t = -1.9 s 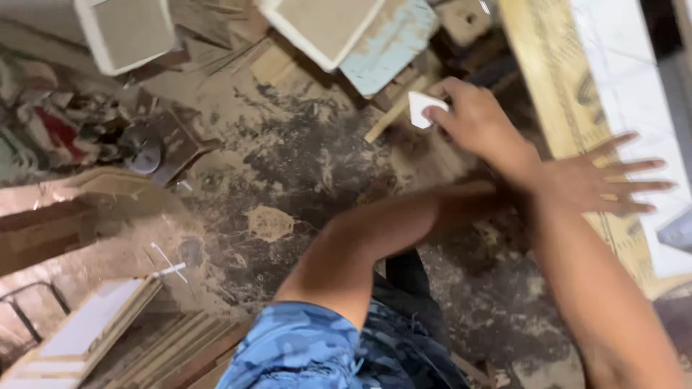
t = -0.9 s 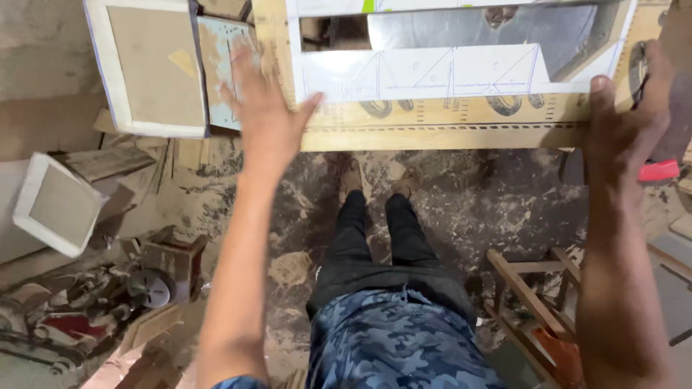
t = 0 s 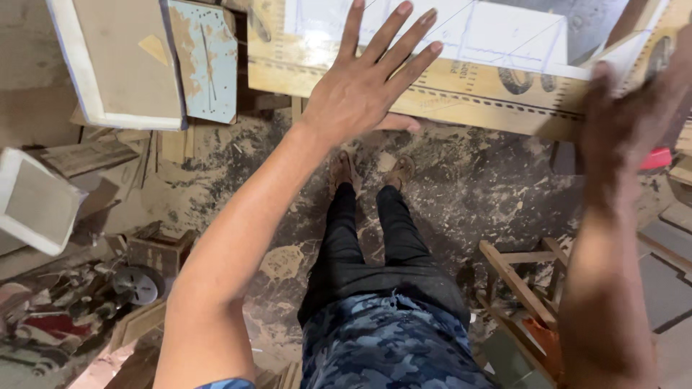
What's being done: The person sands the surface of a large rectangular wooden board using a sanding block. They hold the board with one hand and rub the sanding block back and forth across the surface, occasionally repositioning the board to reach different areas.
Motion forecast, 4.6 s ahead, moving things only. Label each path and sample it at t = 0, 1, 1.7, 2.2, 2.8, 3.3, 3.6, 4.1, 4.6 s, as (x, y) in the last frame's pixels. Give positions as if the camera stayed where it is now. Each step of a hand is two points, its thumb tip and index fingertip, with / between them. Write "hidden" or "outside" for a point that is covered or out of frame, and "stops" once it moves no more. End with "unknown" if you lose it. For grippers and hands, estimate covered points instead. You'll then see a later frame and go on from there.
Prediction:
left hand: (413, 137)/(434, 42) (417, 136)/(431, 28) stops
right hand: (603, 68)/(658, 34) (618, 90)/(663, 50) (619, 93)/(664, 55) (617, 90)/(659, 54) (620, 85)/(660, 47) (625, 84)/(671, 48) (629, 81)/(660, 44) (626, 85)/(658, 53) (624, 70)/(643, 47)

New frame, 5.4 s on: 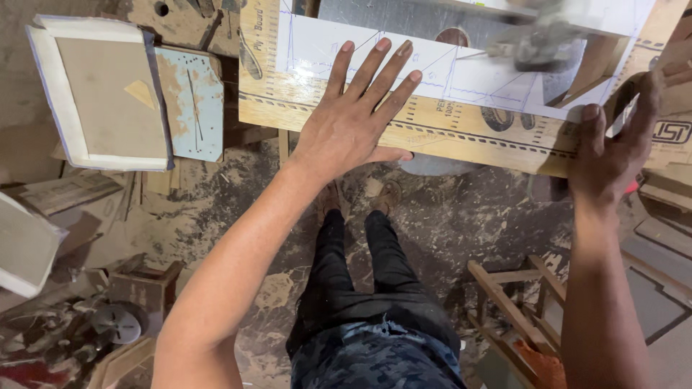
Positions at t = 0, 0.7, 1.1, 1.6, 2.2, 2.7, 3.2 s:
plywood board with white paper template: (460, 71) (462, 72) (466, 67) (469, 65) (467, 64) (465, 70) (499, 76)
left hand: (409, 167)/(420, 69) (411, 164)/(423, 67) (415, 161)/(428, 64) (417, 158)/(431, 59) (417, 155)/(430, 57) (441, 141)/(433, 51) (455, 90)/(438, 40)
right hand: (598, 105)/(650, 73) (606, 101)/(658, 69) (616, 107)/(668, 72) (620, 101)/(674, 71) (622, 105)/(670, 66) (627, 104)/(674, 66) (619, 118)/(667, 89)

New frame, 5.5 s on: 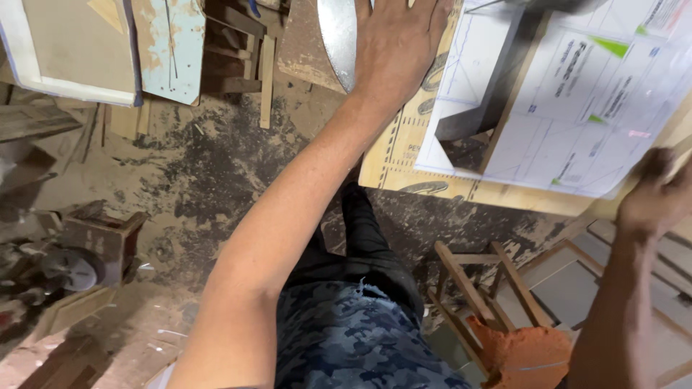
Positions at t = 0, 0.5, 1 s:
right hand: (663, 162)/(666, 145) (660, 159)/outside (658, 161)/(691, 138)

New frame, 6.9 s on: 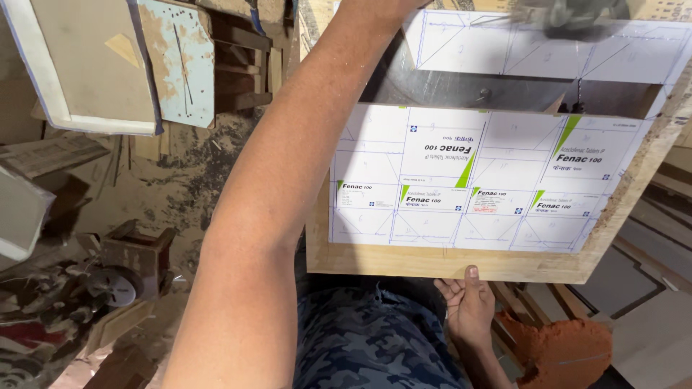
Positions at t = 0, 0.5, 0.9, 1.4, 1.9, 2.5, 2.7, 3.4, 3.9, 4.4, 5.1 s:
plywood board with white paper template: (492, 130) (497, 127) (496, 108) (543, 84) (570, 67) (581, 58) (549, 33) (477, 43) (414, 68) (403, 75) (387, 69)
right hand: (475, 269)/(457, 266) (486, 264)/(471, 266) (597, 225)/(584, 225) (629, 215)/(617, 204) (453, 193)/(438, 184) (480, 185)/(470, 170) (563, 147)/(573, 126) (635, 110)/(630, 89) (493, 47)/(513, 28) (480, 60)/(485, 40) (480, 62)/(476, 38)

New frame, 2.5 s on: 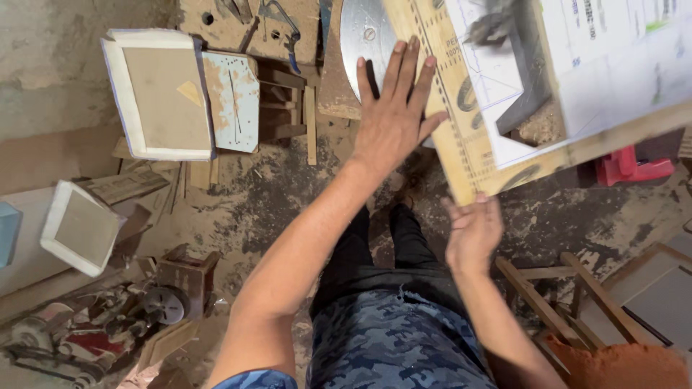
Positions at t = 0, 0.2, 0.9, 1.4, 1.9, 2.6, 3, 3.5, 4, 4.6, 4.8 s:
plywood board with white paper template: (562, 70) (530, 52) (464, 65) (411, 91) (401, 97) (387, 93) (385, 87) (381, 79) stops
left hand: (450, 117)/(430, 56) (457, 133)/(437, 74) (344, 103)/(302, 71) (335, 146)/(337, 136) (337, 155)/(339, 144) (338, 158)/(343, 148) stops
right hand: (485, 194)/(476, 181) (561, 153)/(572, 134) (630, 114)/(624, 95) (479, 68)/(494, 51) (468, 80)/(471, 63) (466, 80)/(460, 61) (464, 71)/(457, 61) stops

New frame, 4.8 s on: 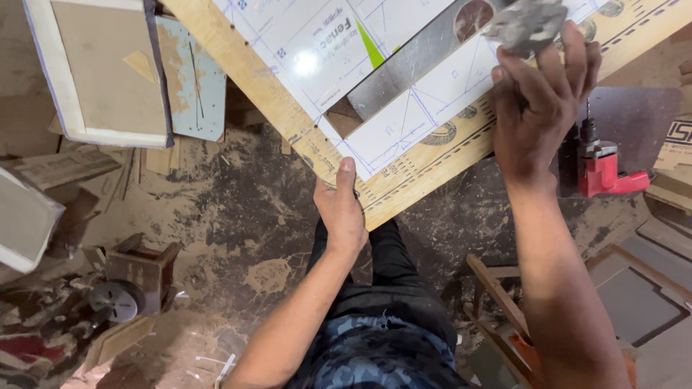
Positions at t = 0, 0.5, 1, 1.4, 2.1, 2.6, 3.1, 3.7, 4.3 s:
plywood board with white paper template: (398, 76) (388, 70) (391, 69) (393, 68) (391, 64) (396, 62) (402, 59) (401, 56) (400, 49)
left hand: (346, 162)/(347, 150) (347, 165)/(345, 151) (347, 160)/(344, 146) (348, 159)/(348, 146) (347, 156)/(347, 144) (349, 155)/(349, 142) (352, 153)/(353, 140) (352, 150)/(353, 138) (352, 145)/(353, 134)
right hand: (494, 70)/(495, 61) (490, 68)/(492, 55) (494, 67)/(493, 60) (495, 66)/(497, 63) (500, 52)/(498, 51) (508, 49)/(505, 52) (515, 51)/(509, 49) (514, 45)/(508, 61) (516, 42)/(520, 34)

